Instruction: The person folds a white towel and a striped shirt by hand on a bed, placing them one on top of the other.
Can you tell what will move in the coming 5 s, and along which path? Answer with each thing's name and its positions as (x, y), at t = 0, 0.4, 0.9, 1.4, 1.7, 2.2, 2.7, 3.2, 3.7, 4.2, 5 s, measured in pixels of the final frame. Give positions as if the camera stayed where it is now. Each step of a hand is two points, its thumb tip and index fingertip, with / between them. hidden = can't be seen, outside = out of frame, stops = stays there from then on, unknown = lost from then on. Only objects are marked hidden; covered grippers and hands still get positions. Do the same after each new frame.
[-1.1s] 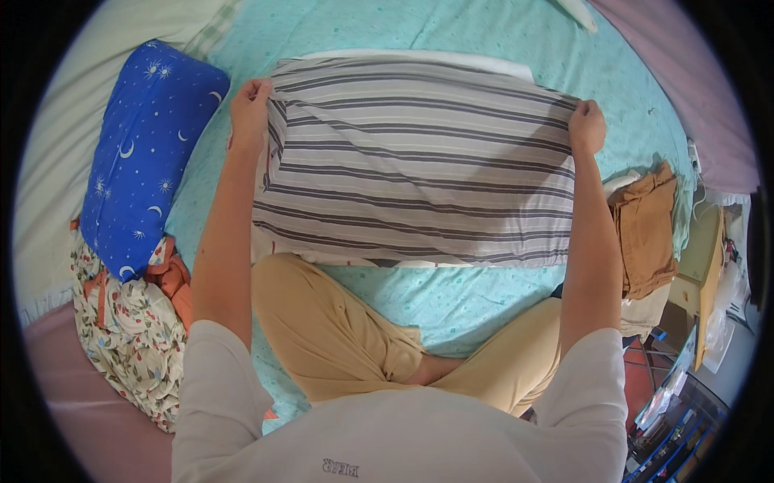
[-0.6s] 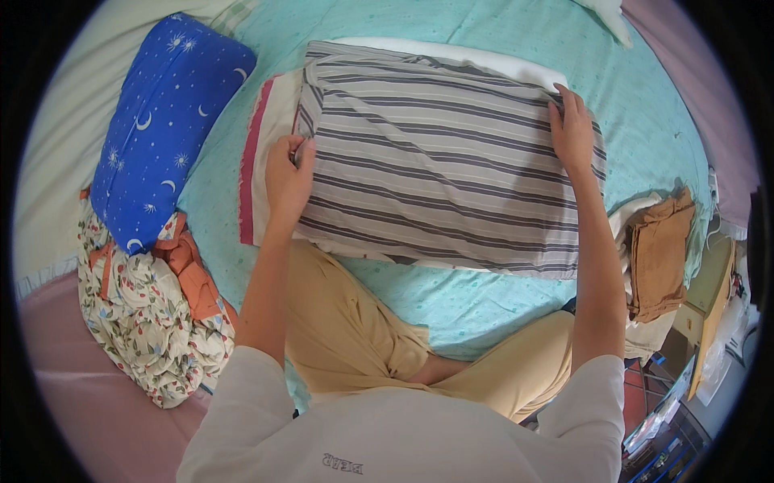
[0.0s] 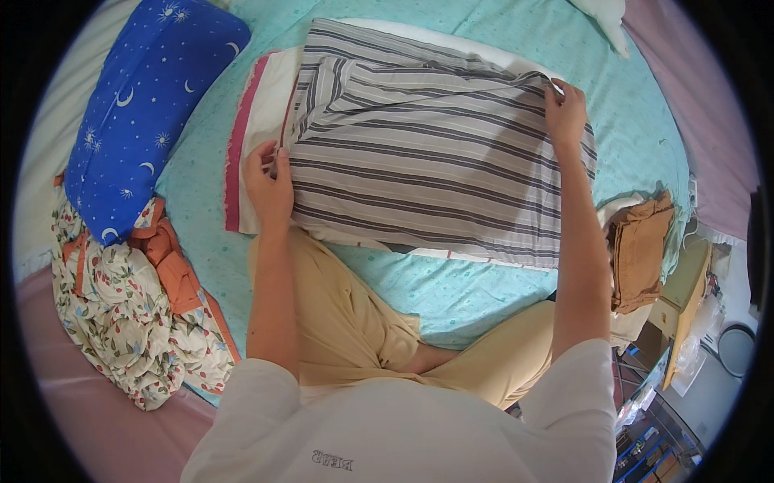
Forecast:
grey striped shirt: (433, 147) (447, 145) (442, 148) (449, 155) (449, 155) (447, 155) (457, 153) (453, 150) (462, 152) (461, 123) (496, 71)
left hand: (285, 151)/(275, 142) (357, 55)/(357, 45) (343, 41)/(342, 35) (404, 163)/(426, 126) (392, 182)/(413, 146) (274, 179)/(261, 162) (272, 168)/(272, 163) (255, 171)/(251, 169) (296, 156)/(292, 152) (254, 68)/(261, 69) outside
right hand: (552, 91)/(556, 84) (596, 125)/(596, 115) (590, 120)/(591, 122) (517, 181)/(526, 154) (546, 211)/(566, 192) (565, 250)/(572, 246) (581, 232)/(578, 234) (592, 226)/(594, 227) (579, 228)/(571, 228) (640, 192)/(631, 189) (709, 169)/(706, 179)

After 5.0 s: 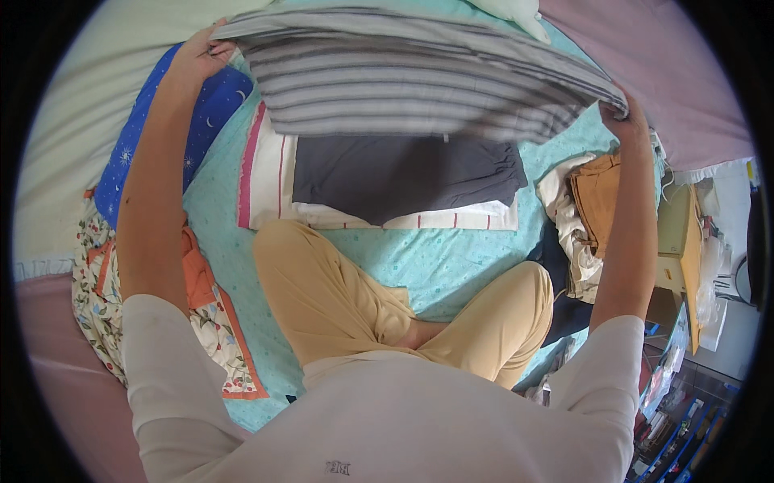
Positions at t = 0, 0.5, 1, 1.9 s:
grey striped shirt: (411, 72) (405, 139) stops
left hand: (224, 19)/(222, 24) (267, 166)/(266, 164) (346, 143)/(351, 120) (358, 100)/(365, 80)
right hand: (615, 81)/(617, 91) (544, 175)/(537, 178) (489, 149)/(500, 137) (491, 107)/(500, 97)

